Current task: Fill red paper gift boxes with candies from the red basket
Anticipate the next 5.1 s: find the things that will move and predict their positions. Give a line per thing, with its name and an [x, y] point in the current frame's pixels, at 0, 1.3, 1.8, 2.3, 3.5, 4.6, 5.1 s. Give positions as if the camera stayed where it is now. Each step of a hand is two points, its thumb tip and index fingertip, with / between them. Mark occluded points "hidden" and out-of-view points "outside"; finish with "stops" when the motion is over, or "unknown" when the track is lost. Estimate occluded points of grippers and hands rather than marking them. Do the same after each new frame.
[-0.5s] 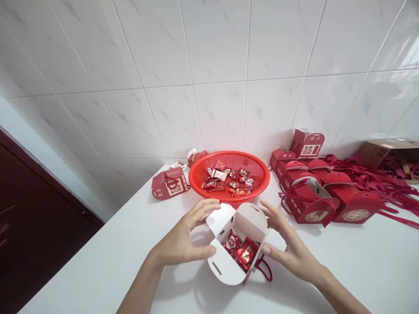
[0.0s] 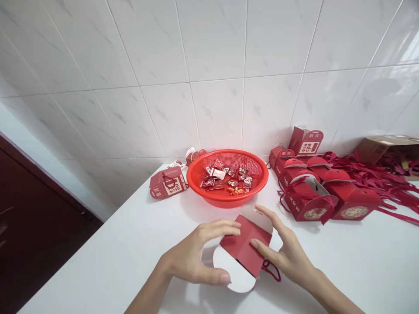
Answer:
red paper gift box: [244, 250] [251, 241] [259, 243] hidden [359, 201] stops
red paper gift box: [168, 183] [168, 183] [168, 183] [168, 183] [168, 183] [166, 178] [245, 230]
left hand: [230, 286]/[241, 233] [245, 233]/[247, 219] [254, 250]/[254, 231] [257, 278]/[264, 264] [246, 256]/[252, 252] [141, 183]/[138, 185] [229, 228]/[243, 230]
right hand: [254, 237]/[255, 207] [253, 247]/[251, 210] [252, 258]/[259, 223] unknown

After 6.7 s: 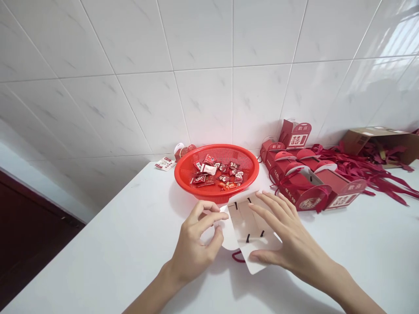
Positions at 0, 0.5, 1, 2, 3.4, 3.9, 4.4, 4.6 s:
red paper gift box: [247, 230] [245, 237] [246, 248] [242, 235] stops
handful of wrapped candies: hidden hidden hidden hidden [204, 182] [209, 168] [208, 166] [201, 163]
left hand: [217, 223]/[229, 219] [222, 234]/[236, 209] [224, 246]/[234, 208] [203, 179]/[208, 178] [211, 188]/[210, 179] [219, 171]/[219, 165] [214, 170]/[217, 159] [205, 164]/[207, 152]
right hand: [249, 252]/[248, 206] [252, 248]/[241, 226] [250, 261]/[241, 228] [241, 259]/[239, 212] stops

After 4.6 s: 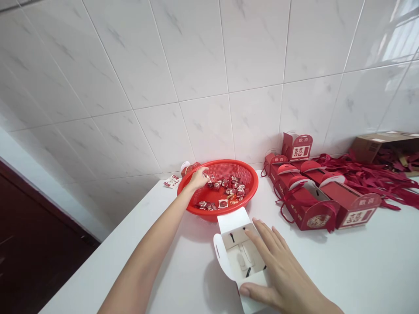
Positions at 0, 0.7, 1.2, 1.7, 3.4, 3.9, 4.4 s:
handful of wrapped candies: [206, 180] [205, 199] [209, 198] [207, 189] [242, 267] stops
left hand: [209, 181]/[211, 169] [214, 205]/[217, 199] [218, 203]/[216, 197] [221, 191]/[216, 187] [228, 181]/[231, 179] [232, 185]/[228, 185] [231, 186]/[229, 184]
right hand: [240, 287]/[243, 230] [241, 288]/[241, 232] [241, 288]/[241, 233] [241, 287]/[241, 233] [240, 286]/[246, 222] [241, 288]/[244, 223] [239, 287]/[243, 225]

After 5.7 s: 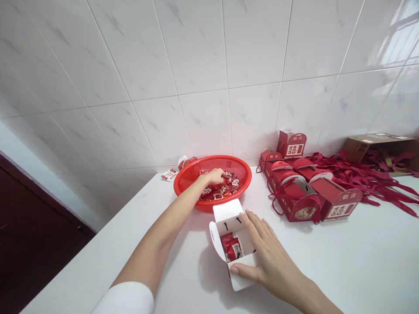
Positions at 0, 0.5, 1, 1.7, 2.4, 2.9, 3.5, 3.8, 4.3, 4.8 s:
red paper gift box: [234, 244] [237, 249] [238, 245] [244, 243] [246, 246] [248, 250] [262, 244] [282, 255] [298, 294] outside
handful of wrapped candies: [220, 181] [234, 222] [233, 240] [233, 240] hidden hidden hidden hidden hidden hidden
left hand: [230, 181]/[230, 179] [230, 230]/[251, 207] [209, 224]/[216, 216] [230, 245]/[235, 238] [244, 245]/[243, 234] [253, 247]/[253, 229] [267, 234]/[261, 231] [276, 234]/[280, 242] [283, 266]/[298, 267] [318, 271]/[326, 253]
right hand: [230, 265]/[237, 215] [231, 262]/[240, 209] [249, 232]/[261, 199] [267, 265]/[258, 204] [251, 231]/[247, 215] [257, 227]/[245, 222] [254, 244]/[257, 218] [271, 262]/[277, 233] [294, 301]/[294, 269] [388, 313]/[392, 288]

